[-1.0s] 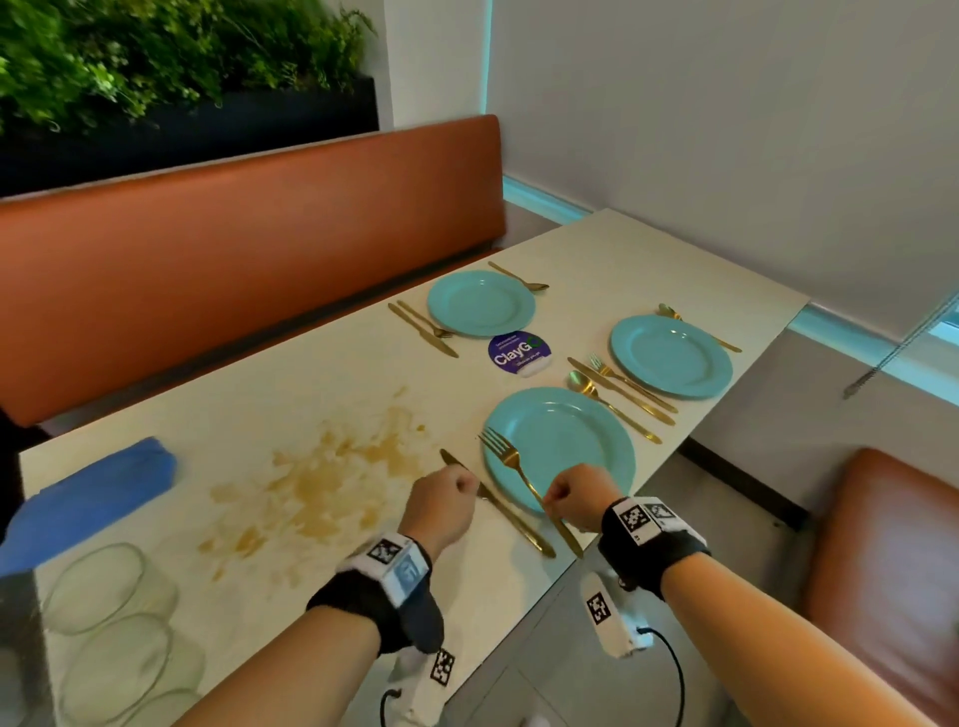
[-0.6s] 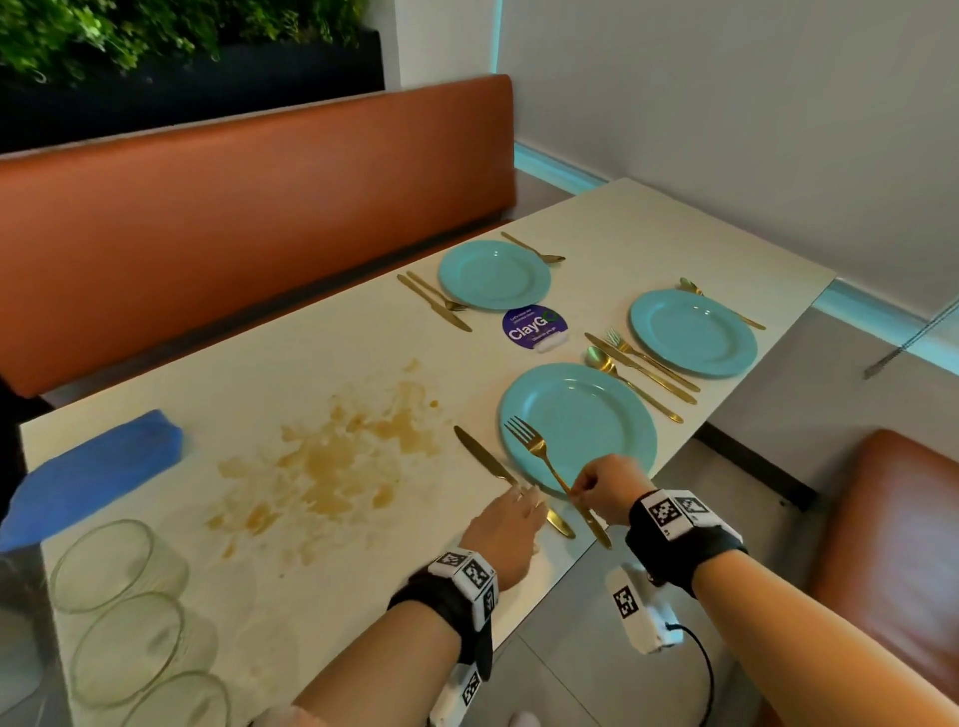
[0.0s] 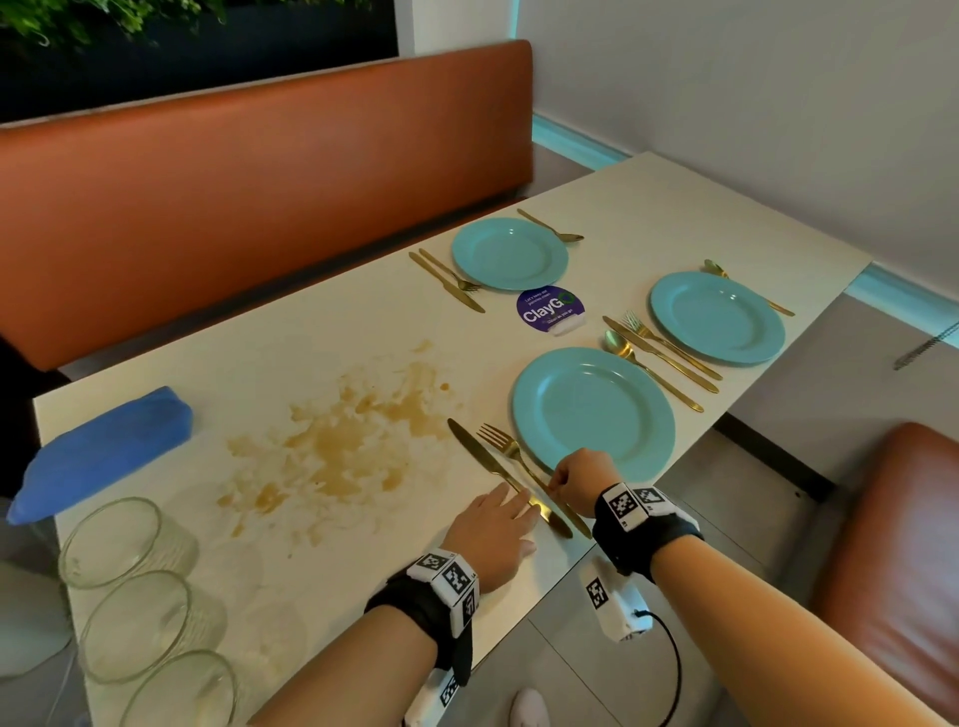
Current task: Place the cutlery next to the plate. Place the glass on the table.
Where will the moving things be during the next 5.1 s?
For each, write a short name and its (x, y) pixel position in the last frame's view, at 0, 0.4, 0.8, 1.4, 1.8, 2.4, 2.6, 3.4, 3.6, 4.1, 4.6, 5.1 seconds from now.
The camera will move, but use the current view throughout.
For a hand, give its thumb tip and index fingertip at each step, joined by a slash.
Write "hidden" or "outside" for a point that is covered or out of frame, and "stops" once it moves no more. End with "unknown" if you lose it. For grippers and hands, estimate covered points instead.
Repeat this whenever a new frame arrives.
gold fork: (532, 474) (528, 463) (527, 464) (524, 462) (517, 456) stops
gold knife: (508, 477) (509, 478) (509, 473) (512, 472) (491, 450) stops
clear textured glass: (187, 694) (187, 694) (187, 694) (187, 694) (187, 694) (190, 715) (194, 712) (280, 628) (307, 584) (506, 347) (648, 248) (645, 249)
clear textured glass: (150, 624) (150, 624) (150, 624) (150, 624) (150, 624) (150, 624) (150, 624) (154, 625) (175, 615) (389, 371) (535, 270) (557, 275)
left hand: (533, 536)/(537, 495) (530, 546)/(533, 501) (532, 537)/(539, 496) (510, 561)/(506, 518) (412, 458)/(413, 426) (19, 641)/(21, 588) (85, 691)/(54, 652) (222, 635)/(138, 628) (235, 624)/(167, 615) (425, 407)/(377, 369) (559, 295)/(526, 281) (571, 299)/(552, 280)
right hand: (562, 481)/(554, 487) (548, 478)/(549, 481) (552, 461)/(552, 466) (552, 449)/(552, 453) (448, 485)/(455, 452) outside/(213, 637) outside/(208, 648) (299, 680)/(303, 576) (314, 639)/(334, 552) (495, 381)/(517, 343) (626, 264)/(658, 258) (628, 266)/(661, 260)

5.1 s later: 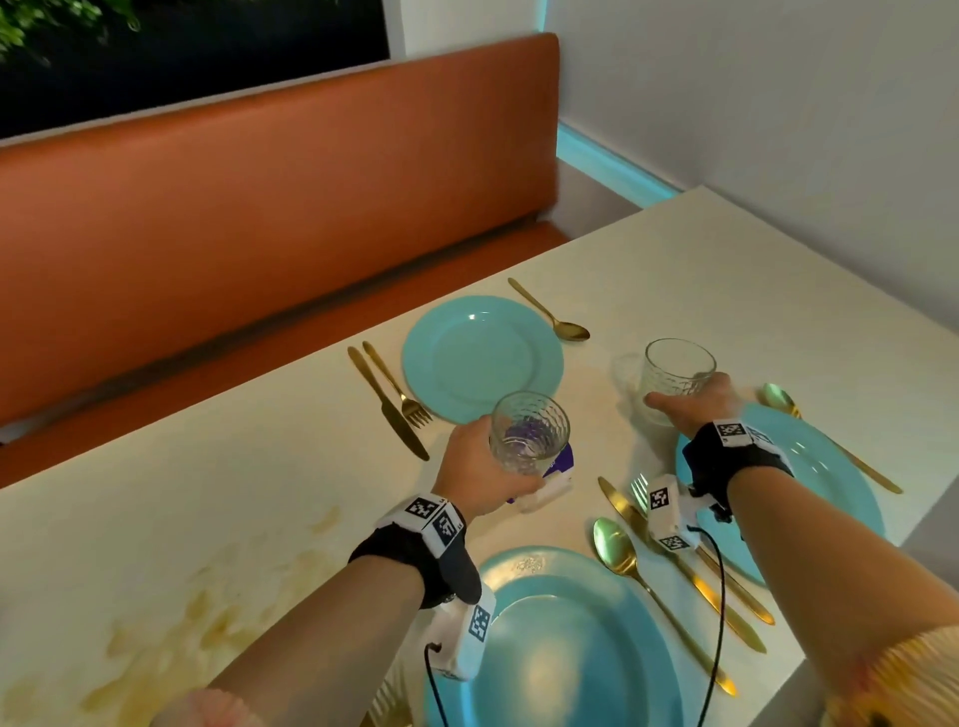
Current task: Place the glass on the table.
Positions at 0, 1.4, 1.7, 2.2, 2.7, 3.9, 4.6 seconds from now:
clear textured glass: (527, 435) (569, 441) stops
clear textured glass: outside outside outside outside outside (382, 523) (453, 507)
left hand: (545, 475)/(524, 431) (511, 511)/(469, 461) (299, 664)/(290, 614) outside outside (395, 596)/(305, 476) (376, 564)/(302, 482)
right hand: (646, 399)/(699, 385) (680, 451)/(732, 404) (535, 564)/(580, 507) outside/(230, 664) outside/(155, 700) (346, 582)/(406, 483) (432, 546)/(481, 477)

